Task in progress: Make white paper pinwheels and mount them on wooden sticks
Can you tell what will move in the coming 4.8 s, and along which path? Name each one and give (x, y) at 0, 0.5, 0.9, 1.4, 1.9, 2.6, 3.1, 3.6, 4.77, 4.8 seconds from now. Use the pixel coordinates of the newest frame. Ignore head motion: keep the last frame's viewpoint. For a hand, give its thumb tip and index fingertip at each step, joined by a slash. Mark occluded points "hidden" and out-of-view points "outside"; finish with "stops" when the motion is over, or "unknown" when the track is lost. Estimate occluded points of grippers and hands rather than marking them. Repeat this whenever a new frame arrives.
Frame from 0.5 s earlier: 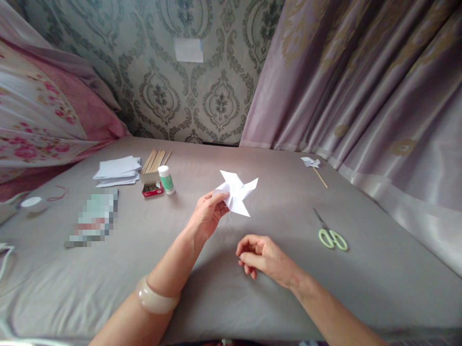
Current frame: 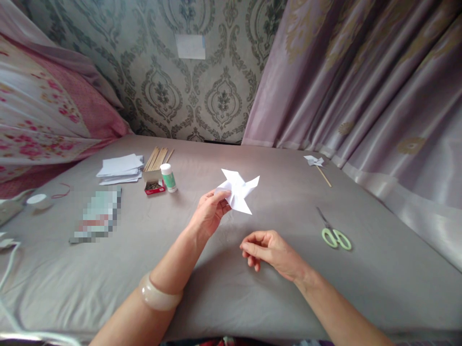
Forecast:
white paper pinwheel: (238, 190) (236, 190) (238, 191) (245, 195) (249, 196) stops
left hand: (233, 193)/(233, 190) (231, 193)/(231, 191) (234, 194)/(232, 193) (242, 196)/(243, 197) (245, 199)/(247, 200) (247, 199)/(249, 200) (249, 200)/(249, 198) (251, 201)/(249, 200) (252, 207)/(251, 202) (252, 207)/(251, 202)
right hand: (241, 248)/(241, 252) (242, 246)/(241, 245) (246, 230)/(244, 235) (251, 201)/(249, 202) (253, 201)/(251, 202) (253, 202)/(250, 201) (254, 200)/(251, 202) (252, 200)/(250, 203) (250, 201)/(257, 193) (250, 201)/(258, 190)

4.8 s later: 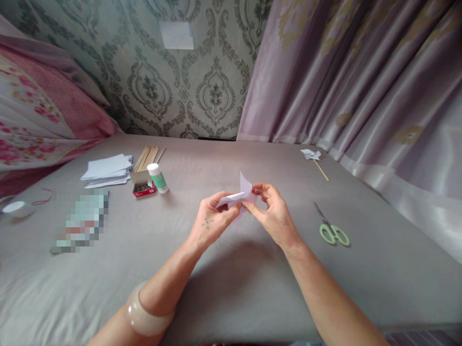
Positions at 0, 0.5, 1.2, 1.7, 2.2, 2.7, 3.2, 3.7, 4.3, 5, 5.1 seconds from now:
white paper pinwheel: (243, 195) (245, 197) (245, 199) (242, 204) (240, 206) (239, 206) (239, 205) (239, 203) (245, 203) (244, 194) (243, 193)
right hand: (243, 201)/(251, 188) (245, 203)/(243, 198) (243, 204)/(242, 200) (241, 205)/(240, 203) (239, 206)/(238, 206) (238, 206)/(239, 206) (239, 205)/(238, 207) (240, 203)/(238, 203) (247, 197)/(245, 201) (258, 195)/(262, 195) (260, 195)/(263, 196)

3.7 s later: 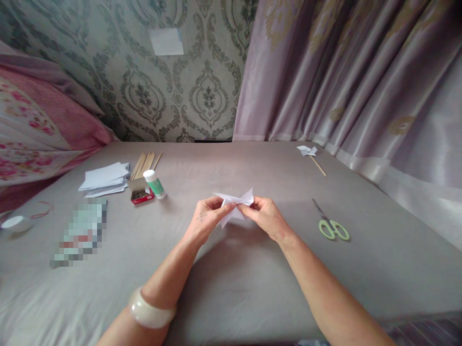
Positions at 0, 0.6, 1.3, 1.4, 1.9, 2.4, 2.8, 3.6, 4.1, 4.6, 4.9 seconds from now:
white paper pinwheel: (236, 205) (241, 204) (240, 196) (239, 195) (239, 201) (243, 201) (242, 201) (242, 203) (238, 200) (248, 208) (252, 225)
left hand: (237, 204)/(236, 205) (246, 209)/(244, 205) (238, 203)/(235, 203) (236, 203)/(234, 202) (233, 206)/(237, 205) (232, 209)/(239, 205) (231, 210)/(239, 204) (235, 208)/(239, 206) (239, 202)/(238, 204) (242, 213)/(243, 213) (246, 226)/(251, 219)
right hand: (237, 205)/(235, 204) (243, 198)/(242, 202) (254, 196)/(258, 196) (256, 196)/(259, 196) (240, 205)/(240, 206) (242, 206)/(241, 208) (240, 208)/(242, 210) (242, 205)/(241, 206) (248, 197)/(244, 195) (245, 213)/(246, 209) (253, 222)/(251, 218)

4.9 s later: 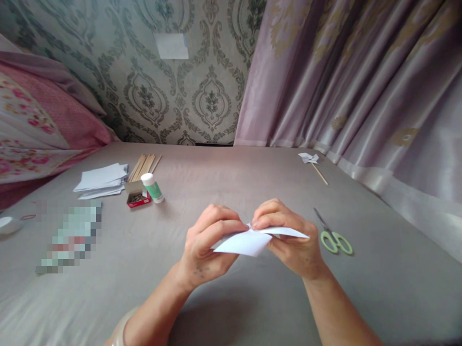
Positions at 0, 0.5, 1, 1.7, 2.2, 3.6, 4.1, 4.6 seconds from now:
white paper pinwheel: (252, 237) (252, 238) (247, 228) (245, 207) (243, 210) (239, 224) stops
left hand: (247, 240)/(252, 233) (249, 243)/(252, 233) (246, 231)/(248, 228) (188, 204)/(189, 210) (87, 177)/(89, 180) unknown
right hand: (254, 235)/(252, 232) (254, 237)/(252, 234) (251, 228)/(249, 225) (246, 208)/(249, 206) (245, 211)/(248, 208) (259, 198)/(257, 201) (262, 197)/(258, 199) (255, 198)/(244, 194)

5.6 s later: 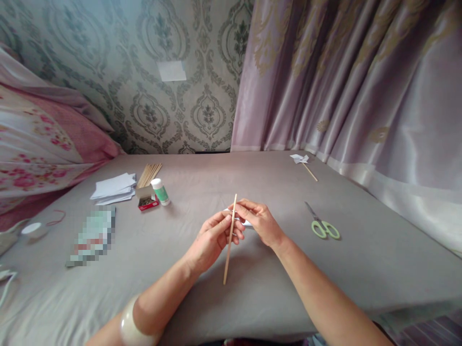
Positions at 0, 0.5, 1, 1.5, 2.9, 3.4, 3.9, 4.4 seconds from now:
white paper pinwheel: (245, 223) (245, 223) (245, 223) (230, 218) (264, 194) (253, 208) stops
thin wooden stick: (230, 239) (230, 239) (209, 231) (210, 233) (237, 234) (234, 245) stops
left hand: (234, 217)/(239, 219) (235, 221)/(236, 219) (210, 209)/(211, 206) (212, 205)/(213, 206) (249, 207)/(253, 212) (248, 220)/(252, 225) stops
right hand: (234, 207)/(227, 211) (234, 212)/(225, 215) (255, 204)/(254, 209) (237, 215)/(240, 214) (264, 196)/(263, 202) (255, 207)/(257, 215) (251, 209)/(256, 219) (250, 211)/(255, 221)

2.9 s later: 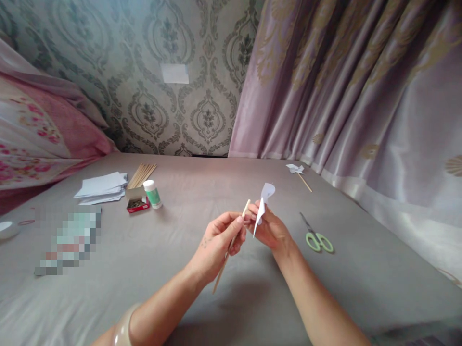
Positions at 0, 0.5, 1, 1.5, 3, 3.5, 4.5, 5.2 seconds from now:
white paper pinwheel: (263, 205) (232, 214) (233, 215) (232, 215) (219, 215) (217, 213) (225, 173) (223, 172)
thin wooden stick: (232, 245) (227, 258) (227, 258) (227, 259) (225, 259) (225, 254) (218, 209) (218, 212)
left hand: (246, 217)/(249, 222) (244, 231)/(248, 235) (243, 231)/(247, 236) (244, 231)/(247, 235) (242, 231)/(245, 236) (240, 227)/(243, 232) (229, 193)/(226, 194) (230, 190)/(226, 195)
right hand: (261, 206)/(260, 211) (252, 217)/(253, 225) (247, 219)/(251, 229) (246, 221)/(251, 231) (248, 219)/(252, 228) (248, 216)/(246, 225) (228, 175)/(229, 178) (230, 176)/(230, 180)

